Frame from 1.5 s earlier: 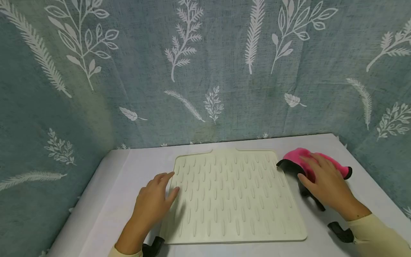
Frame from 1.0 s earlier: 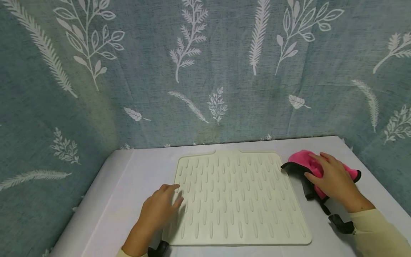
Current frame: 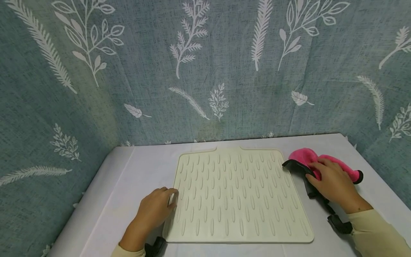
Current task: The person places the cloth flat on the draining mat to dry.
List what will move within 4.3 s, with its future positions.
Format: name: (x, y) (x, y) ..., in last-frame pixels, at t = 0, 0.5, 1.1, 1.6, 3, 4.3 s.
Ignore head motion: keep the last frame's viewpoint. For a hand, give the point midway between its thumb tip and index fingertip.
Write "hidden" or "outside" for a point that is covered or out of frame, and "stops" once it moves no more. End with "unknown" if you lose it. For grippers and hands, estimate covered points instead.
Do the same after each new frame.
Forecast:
pink cloth with black trim: (317, 168) (317, 168) (318, 169) (318, 168) (316, 168) (305, 162)
right hand: (301, 170) (301, 172) (302, 172) (304, 172) (307, 170) (306, 160)

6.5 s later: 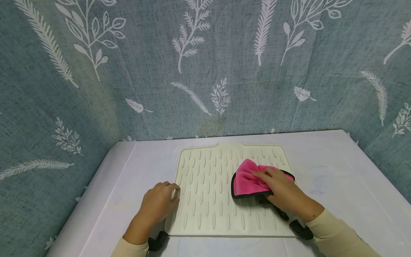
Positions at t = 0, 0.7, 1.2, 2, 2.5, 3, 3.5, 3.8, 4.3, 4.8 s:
left hand: (174, 194) (175, 194) (199, 187) (236, 194) (235, 195) (227, 192) (221, 190) (214, 186) (228, 193) (246, 197)

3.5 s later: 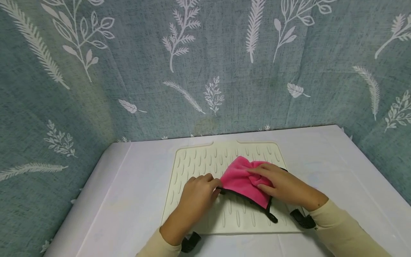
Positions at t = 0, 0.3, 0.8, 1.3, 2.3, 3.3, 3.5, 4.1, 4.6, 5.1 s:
pink cloth with black trim: (248, 181) (245, 181) (248, 179) (247, 179) (243, 181) (231, 183) stops
left hand: (215, 188) (208, 185) (221, 191) (239, 195) (218, 188) (191, 192) (188, 192) (187, 194) (190, 196) (190, 198)
right hand: (246, 178) (246, 177) (246, 178) (246, 178) (247, 177) (242, 185) (242, 186) (247, 193) (254, 189) (254, 189)

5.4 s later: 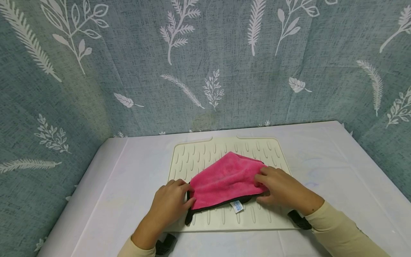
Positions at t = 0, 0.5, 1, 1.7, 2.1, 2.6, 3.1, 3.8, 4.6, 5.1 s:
left hand: (188, 196) (188, 196) (188, 196) (188, 195) (188, 196) (189, 197) (190, 200) (194, 206) (190, 210) (189, 213)
right hand: (252, 193) (252, 190) (254, 185) (260, 186) (262, 189) (263, 195) (263, 195) (271, 196) (272, 207) (273, 211)

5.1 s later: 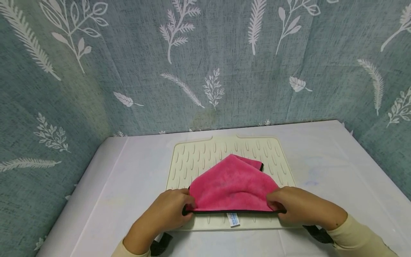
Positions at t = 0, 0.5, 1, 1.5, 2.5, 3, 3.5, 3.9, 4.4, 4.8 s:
right hand: (273, 210) (271, 214) (267, 213) (267, 213) (268, 212) (268, 212) (262, 203) (261, 172) (251, 165) (251, 168)

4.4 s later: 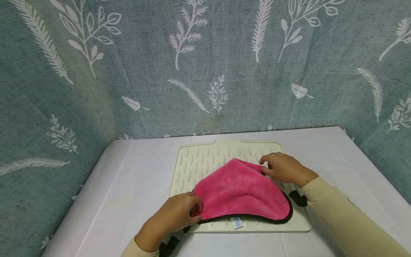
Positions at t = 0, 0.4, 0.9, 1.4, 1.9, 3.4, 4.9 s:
left hand: (195, 215) (195, 215) (195, 215) (196, 215) (196, 215) (195, 215) (227, 168)
right hand: (255, 168) (254, 172) (253, 169) (252, 168) (251, 166) (250, 164) (243, 169)

